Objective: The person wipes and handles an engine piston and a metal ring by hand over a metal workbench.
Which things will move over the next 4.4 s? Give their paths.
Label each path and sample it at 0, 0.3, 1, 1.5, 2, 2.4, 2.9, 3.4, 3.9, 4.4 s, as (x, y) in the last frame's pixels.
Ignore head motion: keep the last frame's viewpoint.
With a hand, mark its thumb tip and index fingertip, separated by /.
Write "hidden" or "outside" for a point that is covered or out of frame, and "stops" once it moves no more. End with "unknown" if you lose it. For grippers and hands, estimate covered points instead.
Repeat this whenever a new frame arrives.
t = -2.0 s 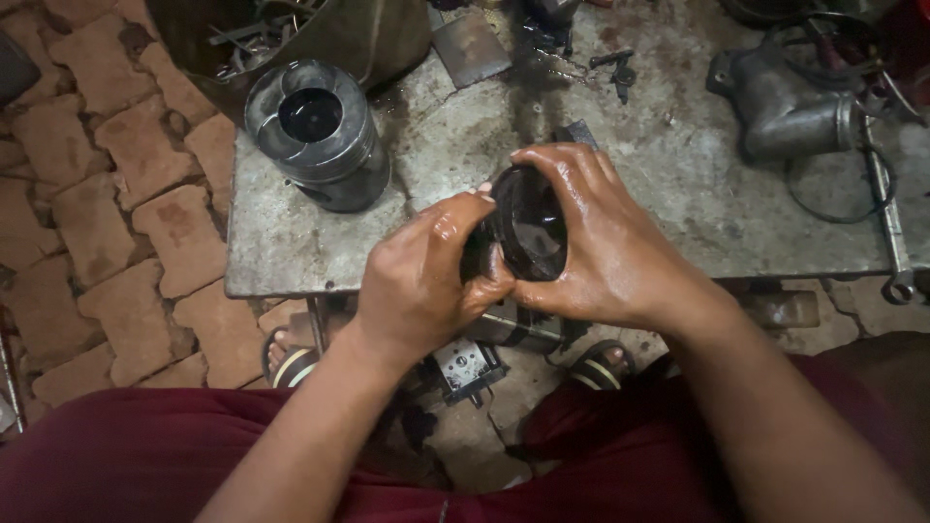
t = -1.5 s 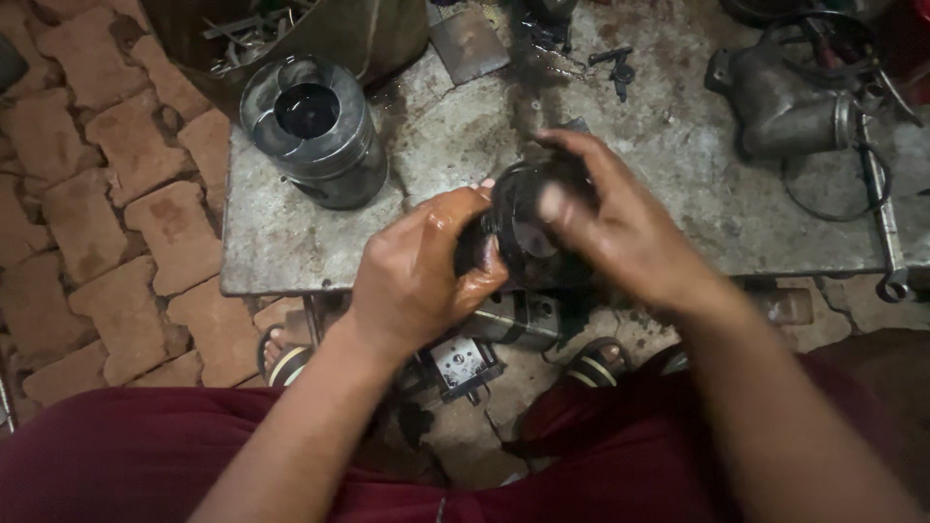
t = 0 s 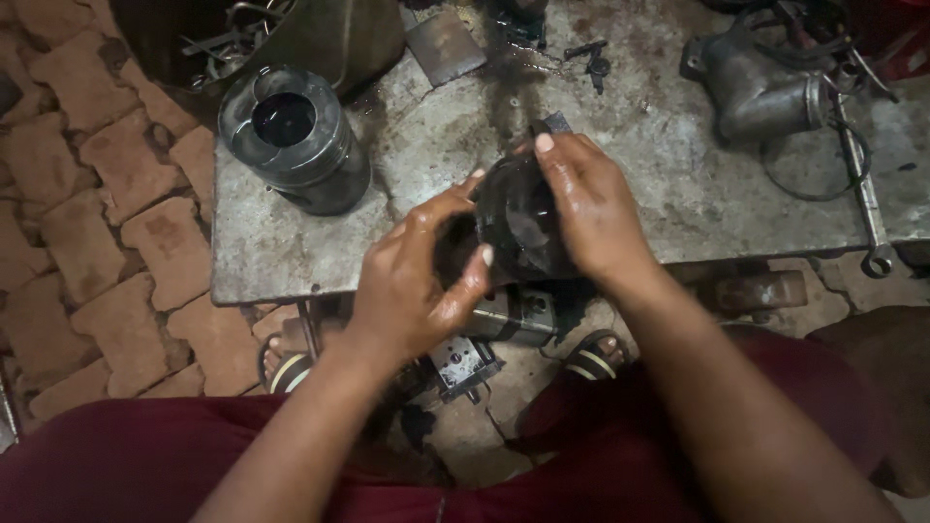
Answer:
dark oily engine piston with ring: (516, 218) (514, 219) (505, 227) (509, 226) (506, 236) (497, 238) (482, 237) (487, 230) (504, 221) (520, 205)
left hand: (490, 260)/(463, 207) (528, 295)/(481, 237) (537, 293)/(473, 246) (532, 291)/(471, 239) (505, 298)/(448, 216) (474, 304)/(447, 206) (471, 304)/(447, 193) (473, 299)/(448, 182) (494, 302)/(461, 167) (489, 149)/(490, 145)
right hand: (543, 142)/(524, 160) (543, 144)/(533, 166) (537, 145)/(519, 165) (544, 147)/(533, 167) (572, 172)/(560, 192) (516, 196)/(508, 175) (502, 207)/(485, 175) (494, 194)/(481, 166) (505, 161)/(488, 157) (528, 115)/(505, 134)

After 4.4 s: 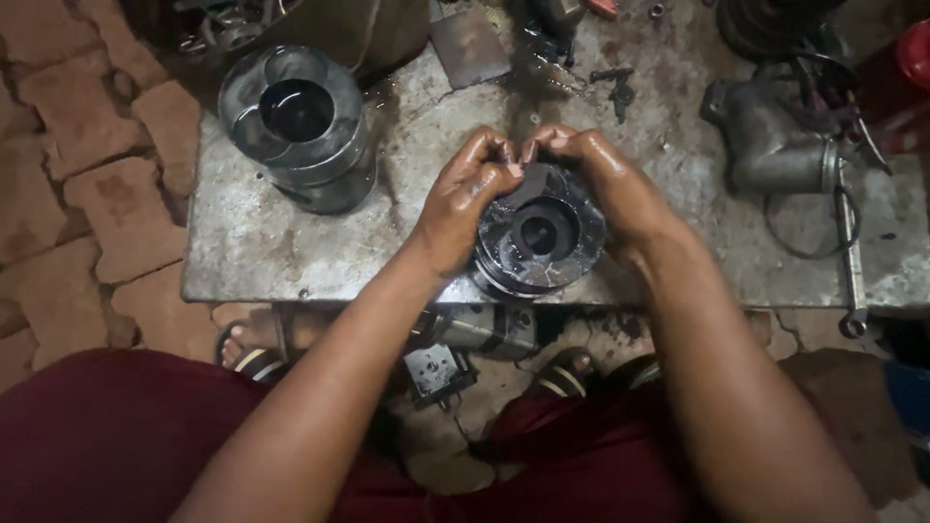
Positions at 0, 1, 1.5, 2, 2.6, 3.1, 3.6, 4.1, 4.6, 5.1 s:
dark oily engine piston with ring: (536, 232) (534, 240) (535, 245) (535, 247) (525, 244) (519, 250) (493, 242) (504, 238) (495, 238) (525, 233)
left hand: (514, 169)/(513, 164) (506, 175)/(513, 164) (502, 176)/(517, 176) (488, 194)/(511, 186) (455, 146)/(474, 155) (546, 310)/(480, 194) (512, 328)/(487, 154) (492, 311)/(477, 141) (488, 272)/(466, 154) (481, 209)/(489, 163)
right hand: (560, 141)/(531, 156) (568, 165)/(540, 172) (622, 176)/(562, 184) (649, 254)/(577, 217) (510, 316)/(580, 196) (498, 316)/(574, 206) (466, 313)/(542, 183) (481, 323)/(551, 171) (472, 318)/(550, 178) (488, 292)/(584, 179)

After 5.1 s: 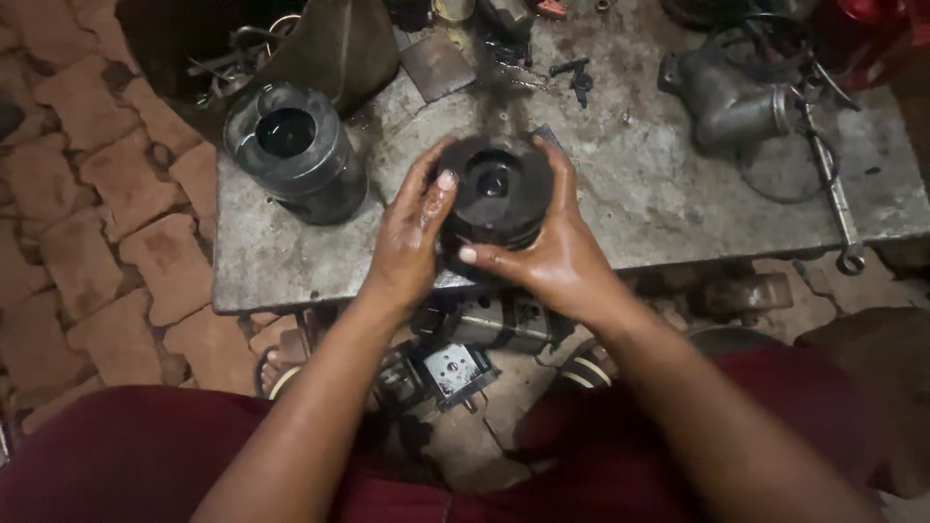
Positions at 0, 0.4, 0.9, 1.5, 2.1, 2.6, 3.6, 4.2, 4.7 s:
dark oily engine piston with ring: (493, 196) (504, 201) (498, 204) (503, 208) (504, 209) (510, 211) (511, 201) (517, 206) (515, 212)
left hand: (447, 178)/(454, 142) (459, 173)/(459, 133) (467, 195)/(452, 134) (513, 253)/(456, 136) (523, 256)/(474, 160) (527, 262)/(474, 165) (536, 248)/(467, 153) (517, 220)/(491, 148) (513, 214)/(491, 160)
right hand: (465, 253)/(539, 139) (478, 216)/(533, 137) (545, 165)/(538, 133) (520, 213)/(524, 154) (536, 200)/(535, 138) (534, 217)/(537, 137) (520, 207)/(534, 121) (525, 211)/(536, 145) (517, 220)/(525, 157)

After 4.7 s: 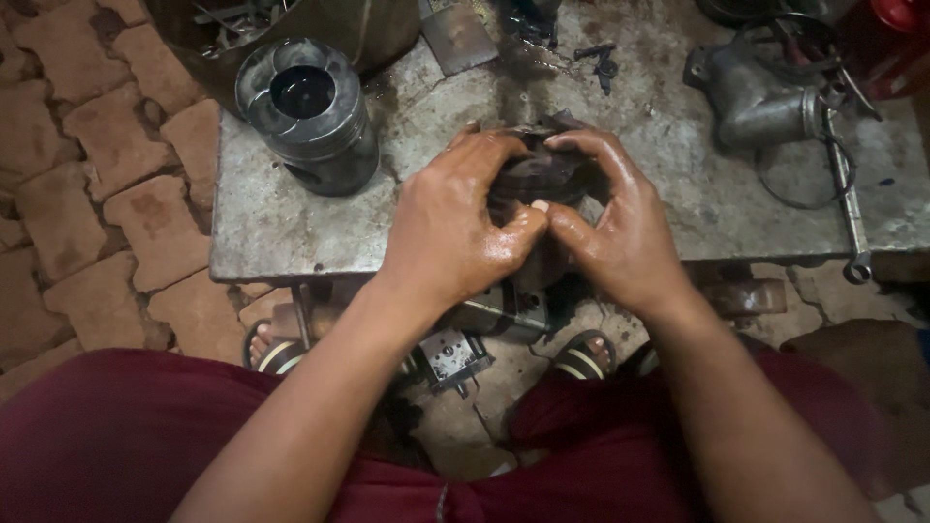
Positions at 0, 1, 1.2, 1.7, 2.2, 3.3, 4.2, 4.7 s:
left hand: (540, 206)/(523, 147) (525, 228)/(533, 161) (528, 231)/(536, 164) (538, 241)/(544, 167) (539, 245)/(548, 164) (539, 224)/(497, 114) (525, 221)/(502, 151) (538, 221)/(505, 151)
right hand: (541, 212)/(555, 147) (551, 241)/(560, 154) (536, 246)/(585, 125) (542, 250)/(579, 130) (556, 258)/(590, 119) (556, 254)/(572, 119) (545, 230)/(582, 125) (558, 206)/(576, 123)

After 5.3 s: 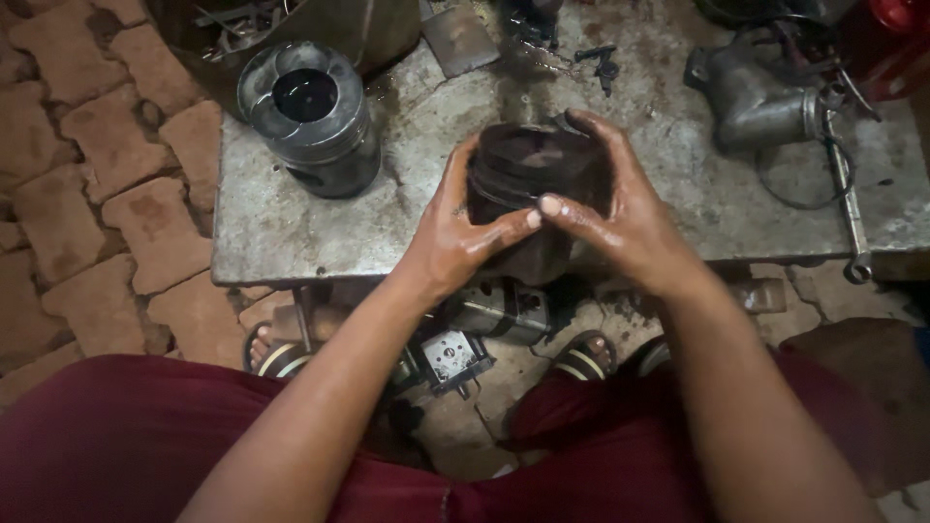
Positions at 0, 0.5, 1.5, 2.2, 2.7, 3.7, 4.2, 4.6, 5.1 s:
left hand: (535, 219)/(493, 138) (518, 193)/(499, 125) (521, 202)/(511, 136) (531, 213)/(514, 140) (527, 211)/(518, 141) (516, 215)/(510, 151) (532, 223)/(518, 155) (523, 223)/(515, 136) (532, 224)/(492, 124)
right hand: (543, 207)/(569, 115) (533, 209)/(561, 122) (534, 196)/(562, 132) (550, 208)/(563, 147) (548, 202)/(559, 147) (550, 220)/(572, 153) (528, 238)/(599, 110) (539, 245)/(572, 108) (543, 246)/(576, 108)

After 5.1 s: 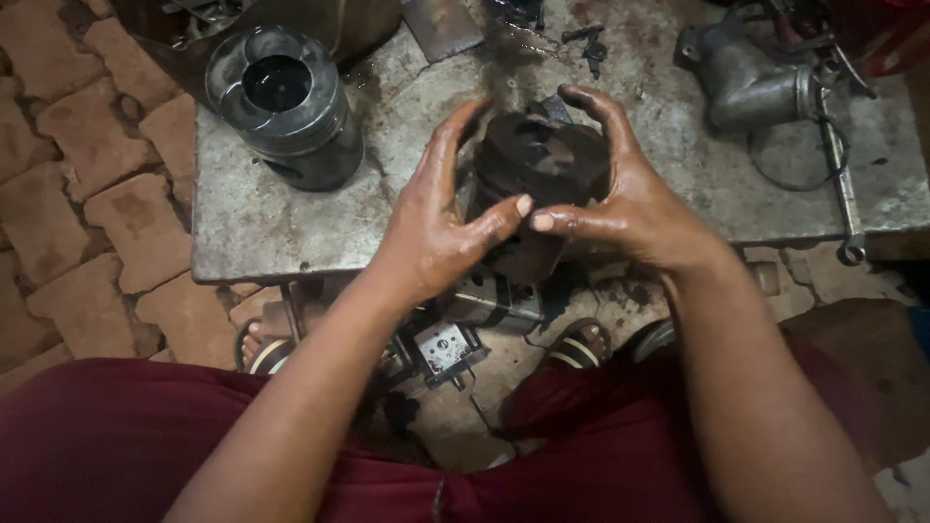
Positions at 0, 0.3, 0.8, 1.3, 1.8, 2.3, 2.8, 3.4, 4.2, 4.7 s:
dark oily engine piston with ring: (535, 190) (536, 188) (528, 192) (545, 185) (545, 184) (549, 185) (511, 179) (511, 174) (514, 172) (520, 171)
left hand: (525, 210)/(482, 106) (517, 198)/(475, 112) (502, 197)/(489, 131) (549, 213)/(504, 136) (573, 244)/(503, 135) (575, 235)/(502, 134) (522, 204)/(465, 126) (513, 186)/(465, 107) (508, 188)/(483, 127) (500, 194)/(490, 130)
right hand: (537, 233)/(569, 88) (538, 229)/(574, 85) (543, 215)/(593, 87) (637, 133)/(578, 113) (643, 118)/(572, 118) (637, 126)/(578, 126) (544, 168)/(552, 102) (528, 174)/(571, 93) (522, 173)/(557, 122) (531, 177)/(563, 124)

